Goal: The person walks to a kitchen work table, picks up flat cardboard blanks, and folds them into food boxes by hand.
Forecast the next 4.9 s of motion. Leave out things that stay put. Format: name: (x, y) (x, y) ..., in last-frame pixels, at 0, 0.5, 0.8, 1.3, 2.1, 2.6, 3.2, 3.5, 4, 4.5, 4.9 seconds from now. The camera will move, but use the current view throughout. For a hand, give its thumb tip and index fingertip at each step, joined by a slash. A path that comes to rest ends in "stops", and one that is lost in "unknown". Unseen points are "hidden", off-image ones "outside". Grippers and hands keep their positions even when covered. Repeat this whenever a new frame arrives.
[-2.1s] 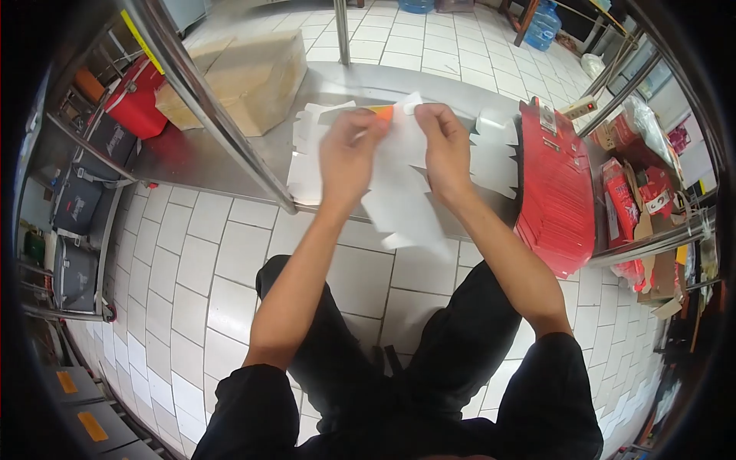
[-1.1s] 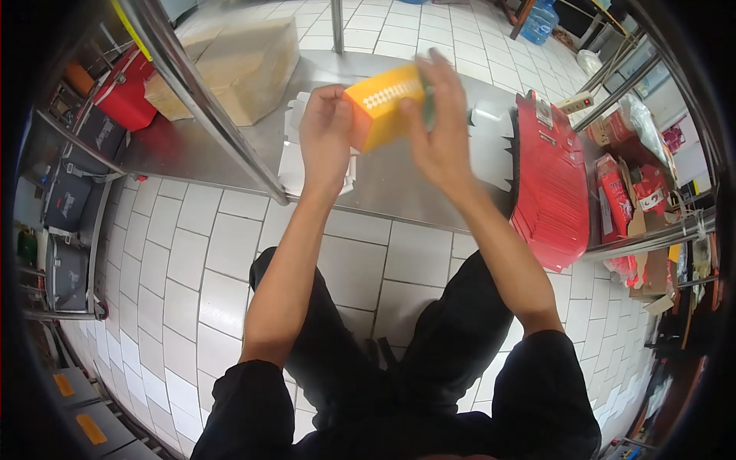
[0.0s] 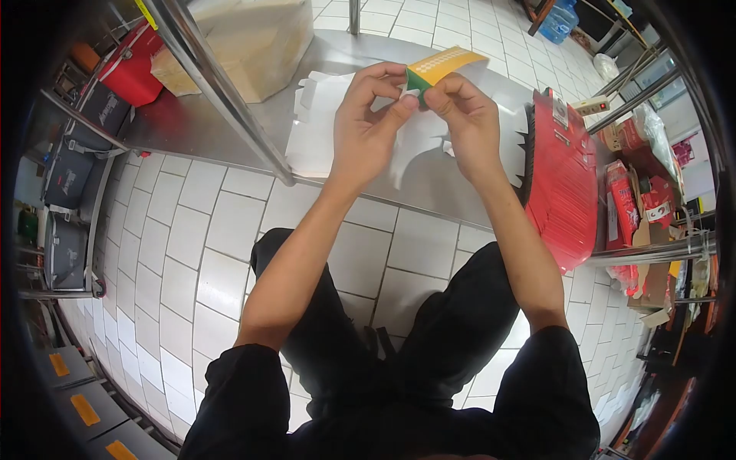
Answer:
printed cardboard food box: (432, 103) (436, 109) (393, 152) (385, 82) (326, 89) (333, 116) (334, 94) (361, 76) (405, 102) (458, 106) (448, 104)
left hand: (416, 101)/(406, 99) (420, 130)/(406, 125) (424, 131)/(415, 88) (389, 89)/(379, 75) (373, 73)/(383, 70) (410, 102)/(403, 86) (388, 87)/(377, 69) (364, 76)/(371, 68) (334, 74)/(330, 67) (391, 135)/(428, 101) (382, 86)/(384, 95)
right hand: (427, 94)/(427, 94) (421, 118)/(416, 100) (401, 136)/(389, 124) (409, 99)/(405, 95) (411, 101)/(418, 87) (428, 88)/(426, 86) (413, 122)/(388, 95) (441, 84)/(448, 54) (450, 85)/(432, 70) (443, 86)/(440, 83) (419, 93)/(407, 84)

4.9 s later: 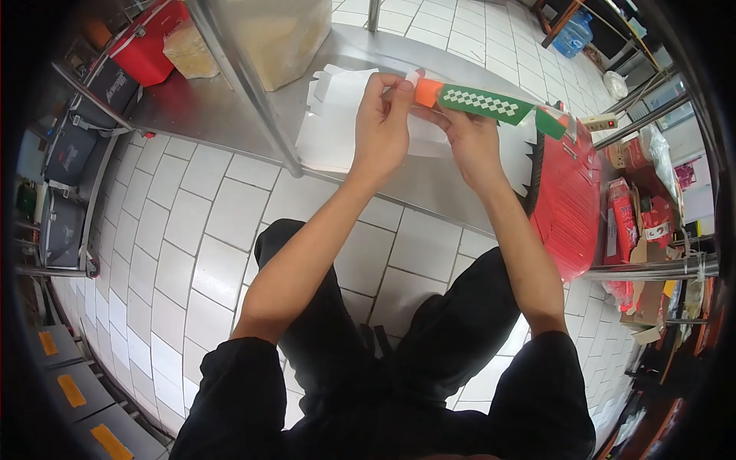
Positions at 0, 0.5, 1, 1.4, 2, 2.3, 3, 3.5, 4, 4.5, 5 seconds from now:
printed cardboard food box: (471, 109) (493, 117) (437, 89) (431, 102) (401, 82) (405, 133) (404, 136) (420, 132) (464, 153) (423, 149) (433, 136)
left hand: (410, 84)/(409, 93) (431, 101)/(432, 104) (412, 91)/(408, 81) (423, 94)/(404, 104) (383, 65)/(398, 69) (408, 86)/(407, 79) (421, 98)/(410, 84) (410, 87)/(415, 83) (418, 94)/(412, 91) (427, 104)/(416, 100) (414, 86)/(414, 92)
right hand: (444, 95)/(432, 86) (449, 111)/(443, 97) (413, 131)/(406, 117) (505, 80)/(498, 77) (432, 114)/(427, 106) (446, 102)/(444, 103) (434, 104)/(428, 110) (427, 104)/(430, 87) (494, 81)/(488, 100) (448, 88)/(450, 76) (427, 104)/(431, 102)

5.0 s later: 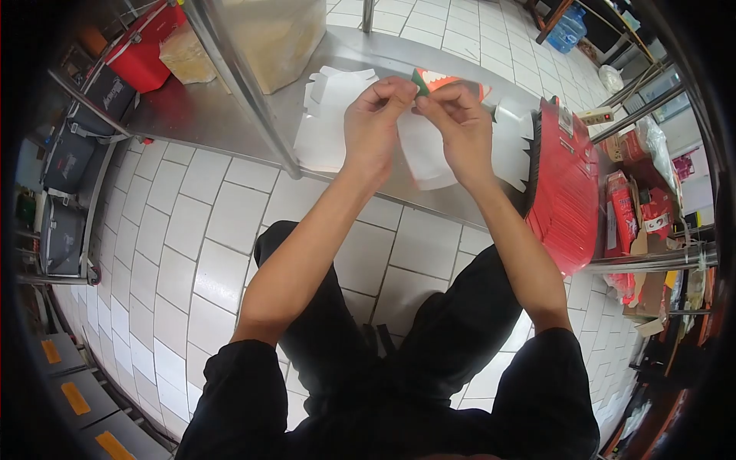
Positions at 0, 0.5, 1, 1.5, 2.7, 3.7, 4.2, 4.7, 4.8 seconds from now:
printed cardboard food box: (430, 132) (432, 123) (437, 96) (408, 137) (439, 91) (429, 115) stops
printed cardboard food box: (328, 117) (328, 117) (328, 117) (328, 117) (328, 117) (346, 110) (350, 96) (385, 64) (410, 79)
left hand: (410, 83)/(410, 90) (436, 108)/(426, 104) (444, 116)/(434, 74) (365, 69)/(363, 64) (374, 75)/(338, 62) (335, 99)/(329, 95) (331, 86)/(322, 83) (336, 72)/(337, 66) (354, 81)/(356, 76)
right hand: (423, 101)/(427, 99) (440, 103)/(437, 96) (437, 103)/(417, 92) (419, 109)/(418, 82) (440, 89)/(444, 88) (342, 163)/(342, 147) (367, 103)/(370, 105) (365, 92)/(366, 64) (395, 70)/(404, 44)

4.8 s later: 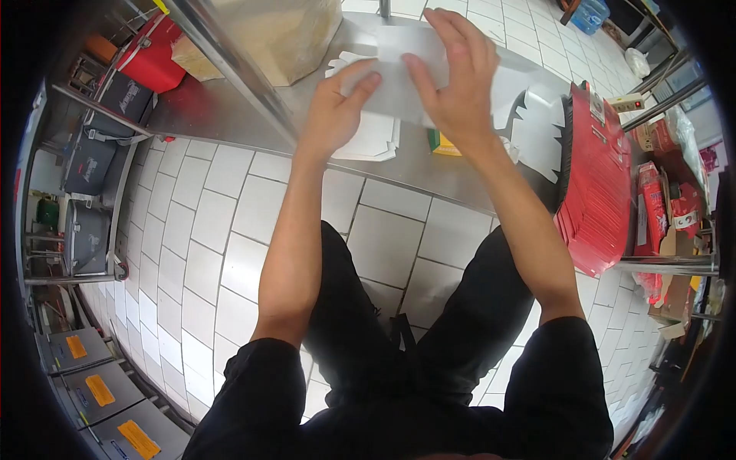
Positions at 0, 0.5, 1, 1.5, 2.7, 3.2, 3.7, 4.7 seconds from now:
printed cardboard food box: (420, 78) (420, 172) (441, 162) (451, 142) (484, 65) (459, 156) (453, 164) (437, 76)
left hand: (369, 72)/(372, 67) (399, 53)/(384, 61) (449, 89)/(440, 88) (444, 84)/(436, 74) (459, 108)/(450, 73) (445, 87)/(445, 89) (449, 92)/(453, 94) (404, 76)/(419, 66)
right hand: (413, 59)/(420, 30) (452, 107)/(442, 90) (473, 82)/(470, 80) (456, 102)/(458, 91) (502, 63)/(479, 50) (481, 75)/(472, 72) (467, 87)/(463, 81) (463, 77)/(458, 69)

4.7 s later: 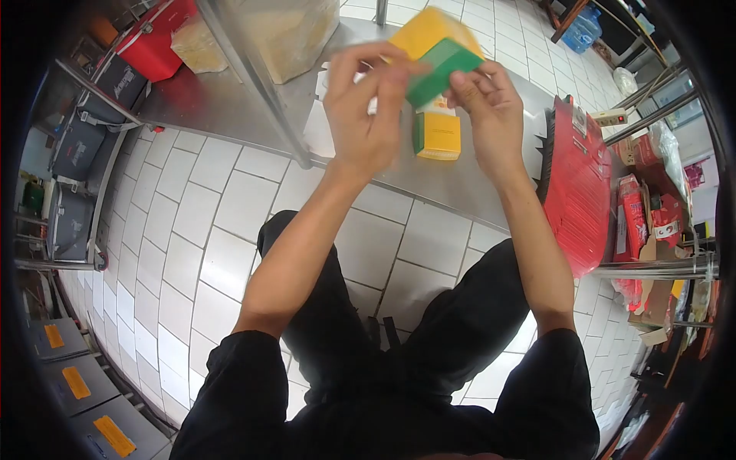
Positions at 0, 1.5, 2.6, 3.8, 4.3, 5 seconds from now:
printed cardboard food box: (431, 60) (354, 79) (355, 116) (350, 99) (348, 114) (371, 64)
left hand: (400, 70)/(412, 64) (416, 63)/(430, 67) (421, 102)/(423, 87) (434, 102)/(428, 86) (385, 107)/(406, 86) (378, 56)/(391, 53)
right hand: (451, 77)/(447, 71) (463, 74)/(464, 67) (454, 78)/(455, 75) (477, 69)/(472, 69) (451, 84)/(448, 81) (427, 114)/(433, 56)

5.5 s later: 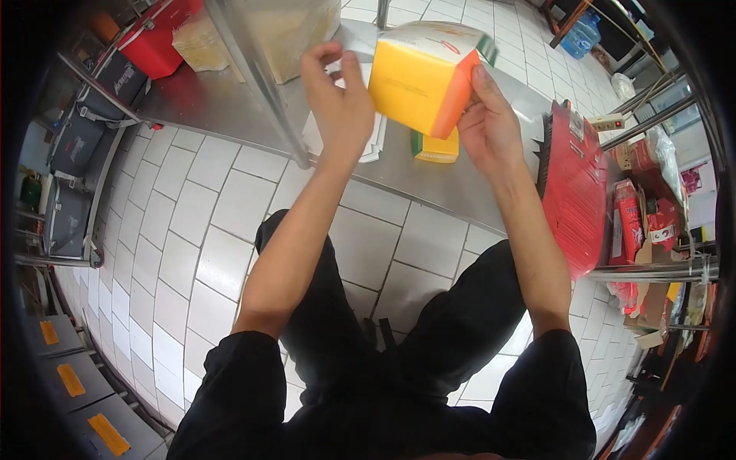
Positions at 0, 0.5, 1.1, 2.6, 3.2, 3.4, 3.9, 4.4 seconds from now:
printed cardboard food box: (428, 78) (502, 100) (499, 95) (488, 109) (499, 110) (453, 89) (453, 93) (434, 104)
left hand: (366, 54)/(351, 44) (440, 113)/(456, 80) (423, 88)/(415, 70) (422, 79)/(427, 87) (450, 102)/(439, 84) (428, 86)/(411, 64) (415, 78)/(408, 84) (400, 79)/(363, 66)
right hand: (483, 67)/(460, 63) (488, 69)/(477, 68) (461, 76)/(451, 80) (448, 95)/(447, 89) (450, 99)/(447, 87) (434, 114)/(426, 91) (513, 62)/(539, 59) (509, 67)/(482, 63)

